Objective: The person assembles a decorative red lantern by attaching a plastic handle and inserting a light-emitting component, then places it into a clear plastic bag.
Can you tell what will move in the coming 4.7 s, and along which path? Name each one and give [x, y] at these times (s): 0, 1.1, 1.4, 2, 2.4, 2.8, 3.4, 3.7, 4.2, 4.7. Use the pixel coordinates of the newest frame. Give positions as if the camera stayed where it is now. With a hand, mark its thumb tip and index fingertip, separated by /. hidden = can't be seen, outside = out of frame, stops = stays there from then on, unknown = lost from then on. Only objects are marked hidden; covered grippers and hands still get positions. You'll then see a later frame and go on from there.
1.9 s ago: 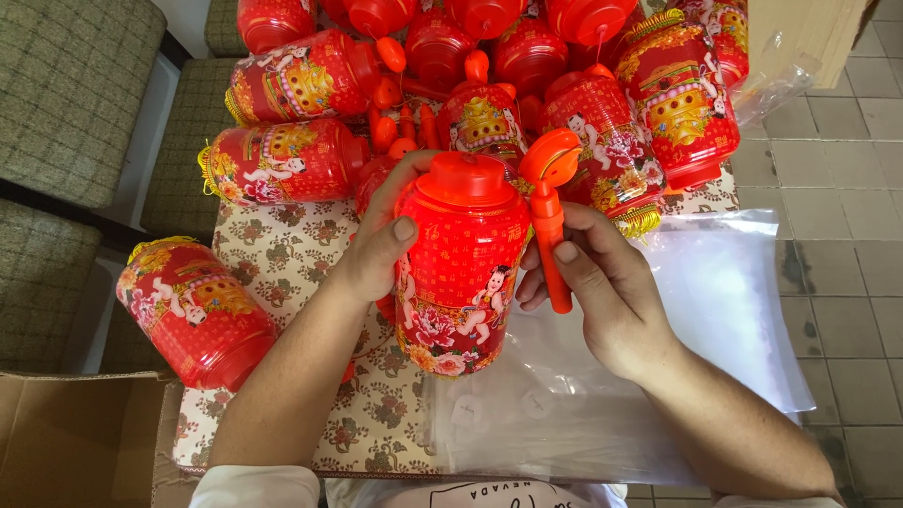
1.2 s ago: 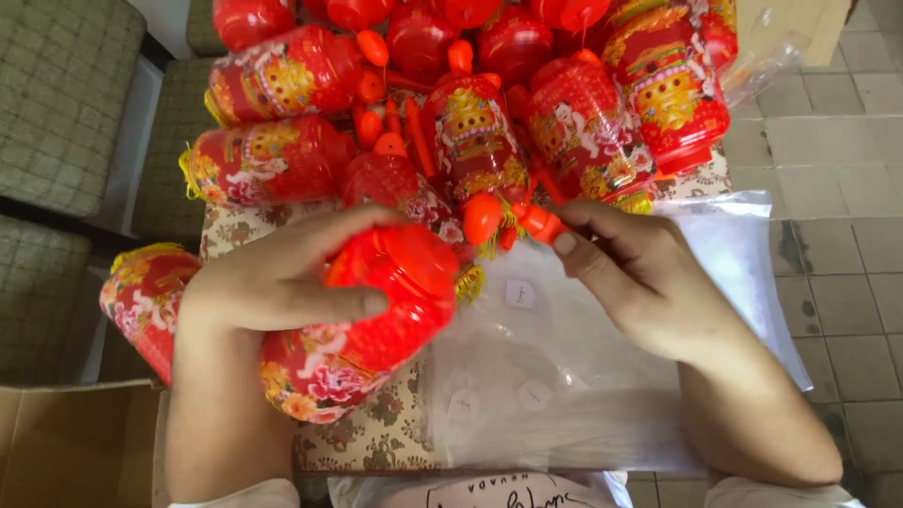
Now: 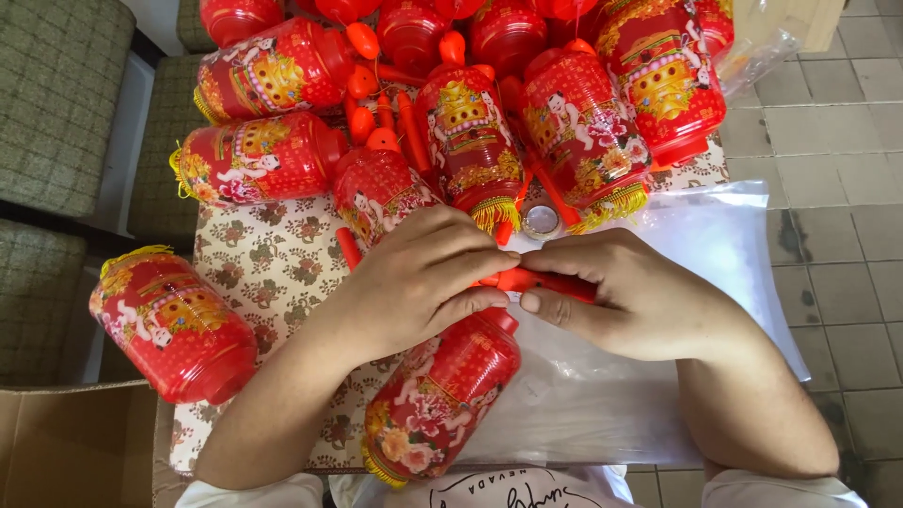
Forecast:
red plastic handle stick: [550, 284] [520, 248] [510, 239] [516, 237] [523, 235] [520, 249] [519, 251] [526, 249] [534, 238] [509, 254]
small red handle cap on a wire: [490, 279] [476, 251] [461, 240] [455, 238] [459, 238] [468, 250] [471, 253] [472, 254] [482, 273] [480, 260]
left hand: [504, 303]/[513, 259] [474, 239]/[479, 222] [482, 257]/[465, 222] [472, 257]/[460, 216] [476, 256]/[462, 214] [484, 264]/[473, 222] [488, 268]/[477, 225] [492, 272]/[479, 229] [491, 299]/[496, 261] [503, 293]/[501, 238]
right hand: [522, 300]/[523, 303] [546, 253]/[525, 207] [533, 255]/[523, 215] [545, 240]/[533, 222] [527, 252]/[529, 218] [511, 281]/[522, 225] [507, 271]/[529, 236] [514, 262]/[537, 234] [524, 263]/[529, 217] [491, 288]/[500, 254]

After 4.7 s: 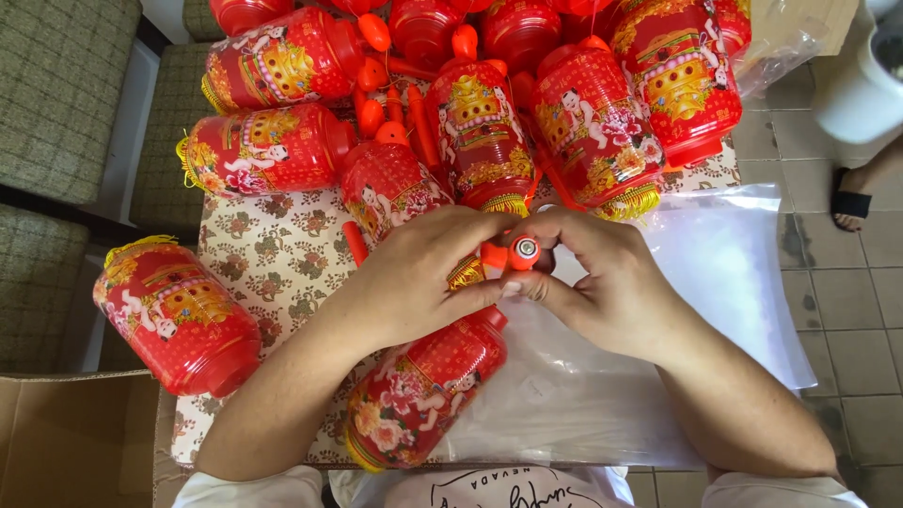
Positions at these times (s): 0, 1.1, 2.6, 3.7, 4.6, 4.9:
red plastic handle stick: [525, 251] [450, 242] [403, 227] [408, 238] [267, 204] [277, 200]
small red handle cap on a wire: [494, 257] [531, 302] stops
pair of blue and white batteries: [525, 248] hidden [523, 232] [488, 252] hidden hidden
left hand: [517, 290]/[516, 235] [450, 245]/[453, 229] [427, 209]/[440, 214] [452, 262]/[459, 236] [308, 200]/[321, 180] [317, 194]/[330, 177]
right hand: [505, 285]/[515, 251] [485, 277]/[476, 250] [507, 249]/[509, 220] [479, 274]/[478, 227] [340, 259]/[321, 248] [333, 267]/[327, 258]

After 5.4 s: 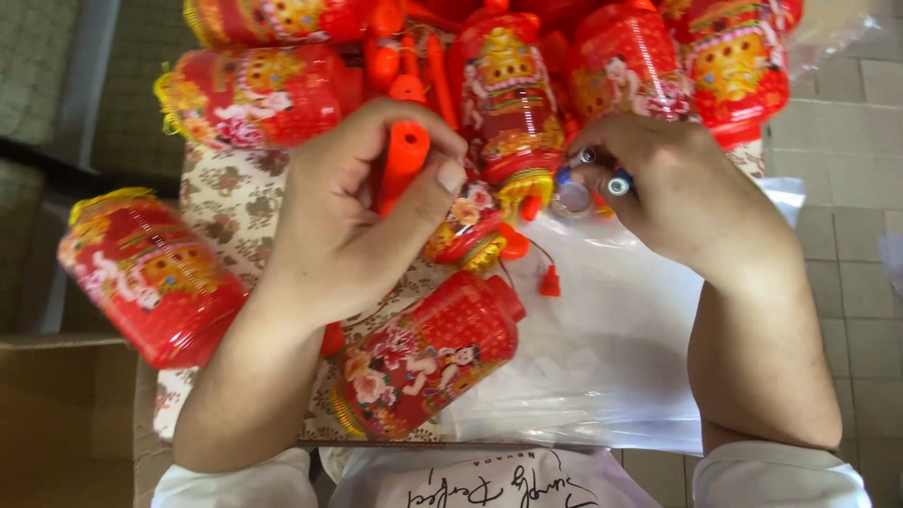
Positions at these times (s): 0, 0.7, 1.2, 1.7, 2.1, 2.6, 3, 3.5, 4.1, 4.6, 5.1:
red lantern with gold tassel: [427, 353] [427, 353] [427, 353] [427, 353] [427, 353] [427, 353] [427, 353] [435, 371] [401, 374] stops
red plastic handle stick: [401, 167] [458, 187] [462, 188] [470, 179] [493, 184] [536, 237] [540, 243] [587, 247] [653, 194] [639, 198] [607, 196]
small red handle cap on a wire: [550, 282] [550, 282] [550, 282] [550, 282] [550, 282] [550, 282] [539, 256] [524, 222] [505, 177] [485, 191] [485, 187]
pair of blue and white batteries: [595, 172] [563, 200] [568, 200] [594, 176] stops
left hand: [456, 167]/[460, 161] [508, 194]/[508, 182] [509, 192]/[513, 182] [496, 193]/[519, 179] [502, 204]/[523, 170] [535, 242]/[545, 171] [517, 207]/[522, 159] [549, 263]/[585, 204] [505, 219]/[531, 155] [479, 211]/[502, 174] [483, 211]/[507, 169]
right hand: [603, 180]/[581, 151] [573, 231]/[576, 190] [538, 214]/[558, 200] [583, 201]/[588, 197] [575, 225]/[568, 205] [550, 253]/[548, 252] [565, 267]/[586, 269] [558, 257]/[558, 237] [619, 212]/[617, 173] [639, 215]/[611, 173] [592, 218]/[587, 180]

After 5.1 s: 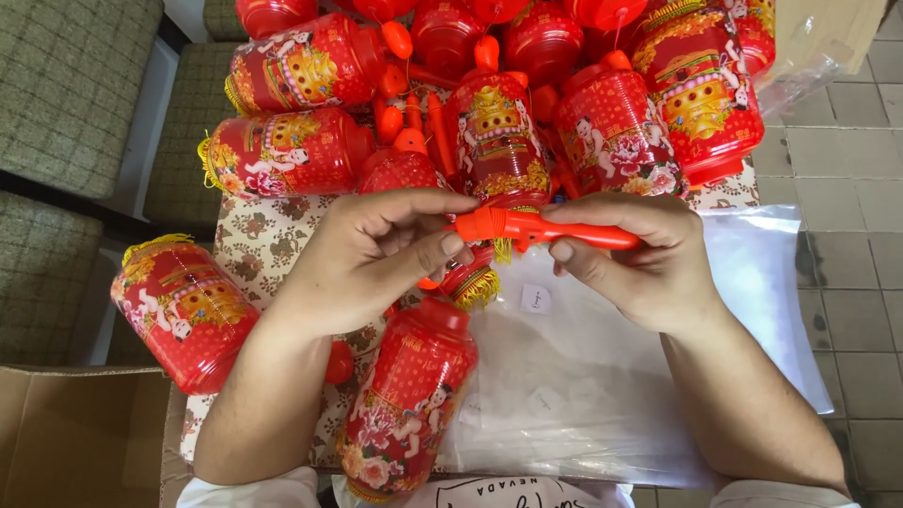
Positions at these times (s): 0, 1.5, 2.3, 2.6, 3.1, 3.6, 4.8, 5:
red plastic handle stick: [564, 231] [511, 250] [504, 250] [501, 249] [497, 247] [505, 251] [505, 260] [510, 262]
small red handle cap on a wire: [474, 226] [439, 246] [438, 248] [437, 250] [439, 245] [447, 247] hidden hidden
left hand: [455, 247]/[475, 211] [465, 266]/[473, 237] [468, 264]/[467, 242] [468, 269]/[470, 243] [467, 264]/[470, 242] [471, 265]/[474, 243] [490, 261]/[488, 252] [491, 263]/[489, 254]
right hand: [556, 251]/[549, 218] [520, 273]/[525, 237] [511, 294]/[508, 234] [521, 271]/[519, 234] [508, 277]/[504, 230] [513, 270]/[520, 239] [508, 279]/[505, 241] [514, 282]/[511, 244]

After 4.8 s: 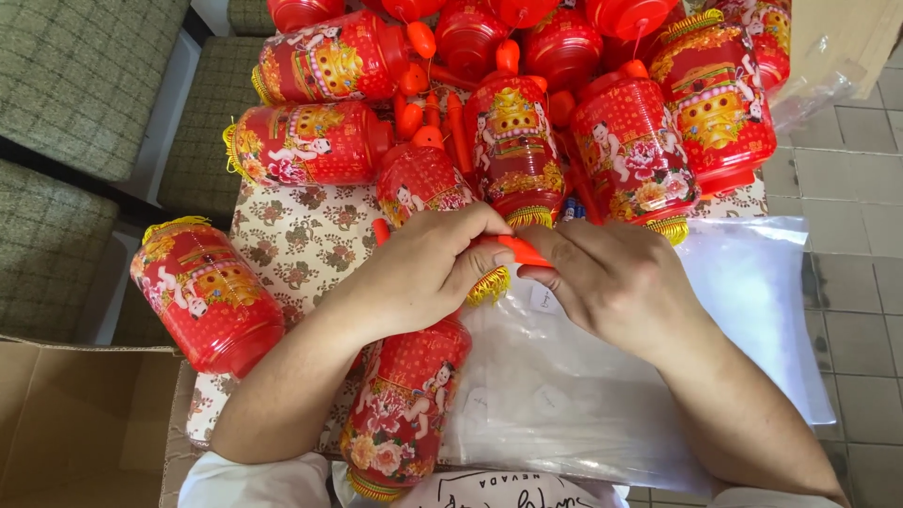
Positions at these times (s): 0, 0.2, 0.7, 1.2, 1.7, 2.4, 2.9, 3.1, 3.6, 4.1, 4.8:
red lantern with gold tassel: [404, 399] [404, 399] [404, 399] [404, 399] [404, 399] [399, 387] [404, 406] [437, 409] [538, 351] [469, 348] [296, 382]
red plastic handle stick: [522, 251] [526, 254] [526, 247] [528, 243] [520, 268] [486, 160] [399, 237] hidden [336, 422] [422, 412] outside
small red handle cap on a wire: hidden hidden [462, 239] [457, 233] [460, 250] [474, 240] [493, 228] [483, 247] [469, 283] hidden hidden
red lantern with gold tassel: [423, 183] [423, 183] [423, 183] [423, 183] [423, 183] [423, 183] [423, 183] [423, 183] [423, 183] [423, 183] [433, 227]
clear plastic bag: [635, 360] [635, 360] [635, 360] [635, 360] [638, 356] [606, 458] stops
stack of clear plastic bags: [635, 364] [635, 364] [635, 364] [635, 364] [637, 364] [612, 462] stops
left hand: [508, 251]/[506, 243] [508, 254]/[506, 245] [474, 257]/[479, 247] [467, 255]/[475, 236] [474, 266]/[477, 250] [442, 221]/[466, 157] [466, 228]/[455, 170] [460, 243]/[440, 197] [435, 314]/[453, 288] [496, 387]/[455, 298] [348, 410]/[179, 357]
right hand: [525, 269]/[524, 232] [529, 273]/[529, 236] [570, 270]/[571, 247] [517, 379]/[509, 266] [522, 387]/[506, 315] [536, 370]/[549, 334] [435, 458]/[410, 336] [460, 459]/[439, 344] [576, 415]/[587, 295] [466, 371]/[469, 291] [428, 313]/[454, 228]

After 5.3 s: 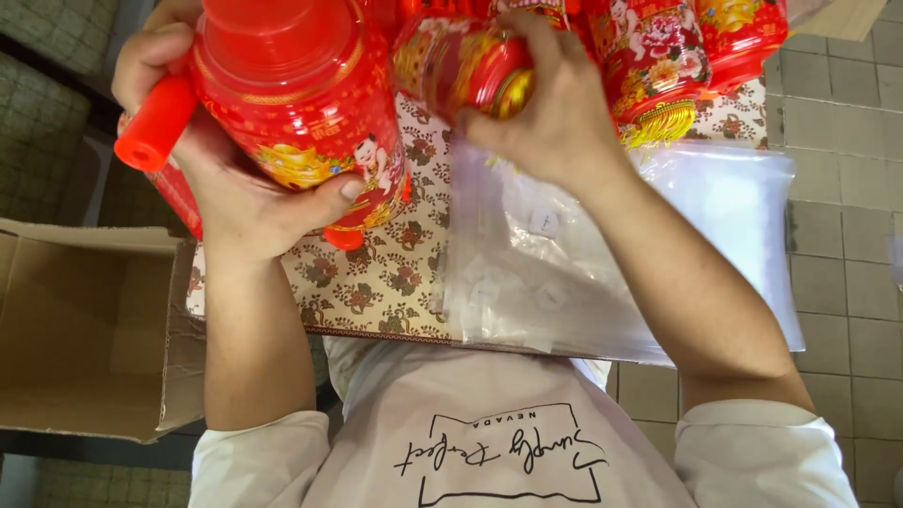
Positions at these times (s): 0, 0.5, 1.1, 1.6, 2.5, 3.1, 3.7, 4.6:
red lantern with gold tassel: [303, 113] [320, 117] [369, 156] [405, 208] [386, 258] stops
red plastic handle stick: [155, 124] [192, 114] [280, 123] [367, 124] [344, 153] [328, 174] hidden hidden
red lantern with gold tassel: [466, 71] [457, 82] [448, 94] [463, 96] [463, 96] [463, 96] hidden hidden
clear plastic bag: [621, 247] [621, 247] [621, 247] [621, 247] [640, 226] hidden [490, 65] [470, 11]
left hand: [350, 177]/[191, 43] [351, 174]/[221, 50] [397, 192]/[305, 87] [428, 196]/[365, 123] [462, 172]/[437, 108] [499, 162]/[528, 124] [281, 66]/[303, 61] [264, 42]/[274, 26]

